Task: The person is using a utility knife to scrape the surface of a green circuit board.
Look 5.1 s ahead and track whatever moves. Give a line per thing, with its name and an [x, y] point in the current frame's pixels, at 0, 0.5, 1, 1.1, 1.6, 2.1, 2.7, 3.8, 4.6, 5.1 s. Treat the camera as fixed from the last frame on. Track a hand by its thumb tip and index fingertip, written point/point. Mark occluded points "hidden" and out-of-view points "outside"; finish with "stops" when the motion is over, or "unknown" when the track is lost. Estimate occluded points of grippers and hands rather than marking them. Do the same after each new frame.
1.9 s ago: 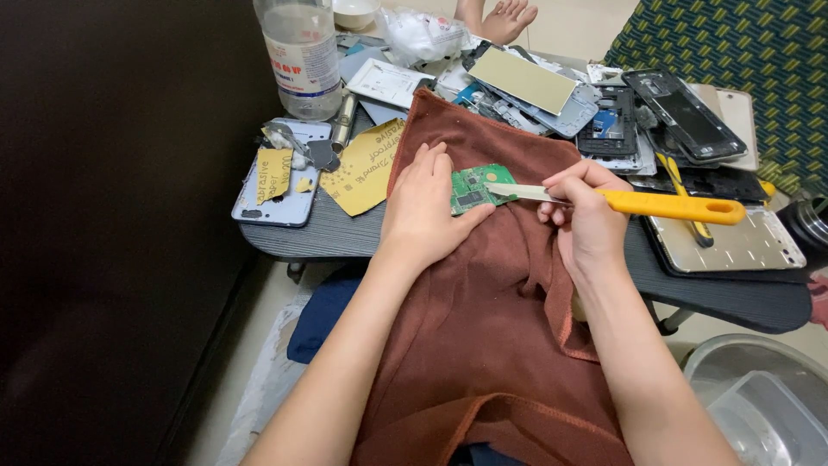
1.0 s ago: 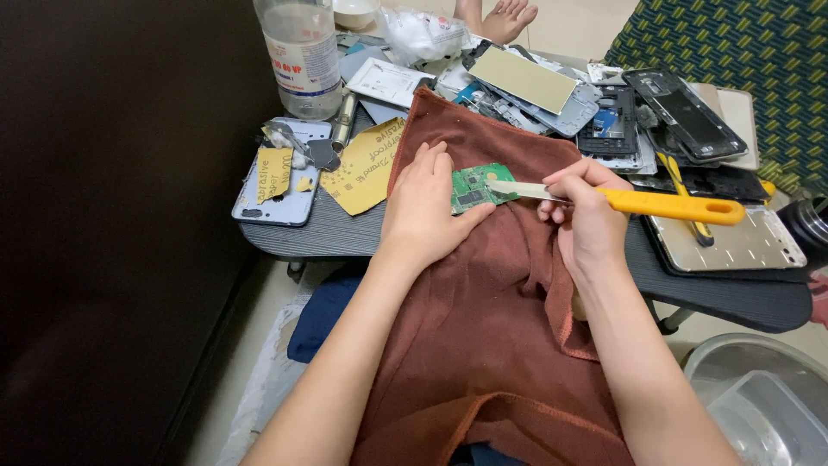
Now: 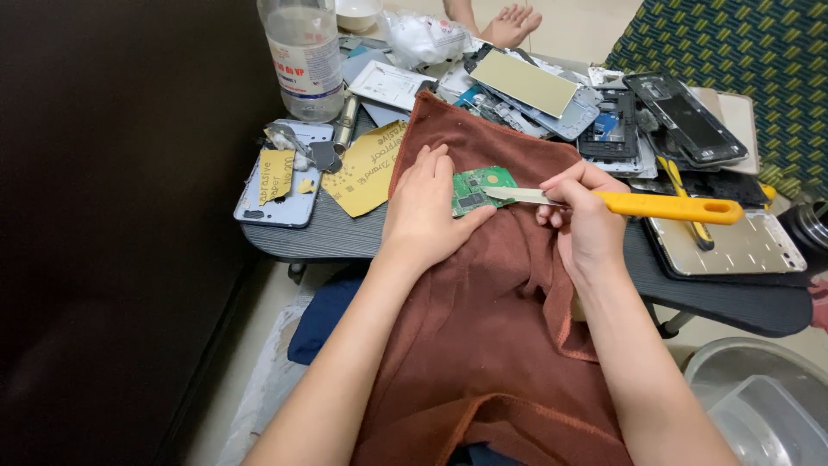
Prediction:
yellow-handled utility knife: [618, 202] [621, 204] [622, 204] [621, 202] [624, 204] [605, 216] [530, 244] [525, 247] stops
right hand: [548, 188]/[544, 186] [554, 189]/[549, 186] [554, 188]/[549, 185] [551, 186]/[546, 184] [552, 188]/[549, 185] [558, 192]/[561, 169] [503, 211]/[503, 210] [502, 218]/[500, 217] stops

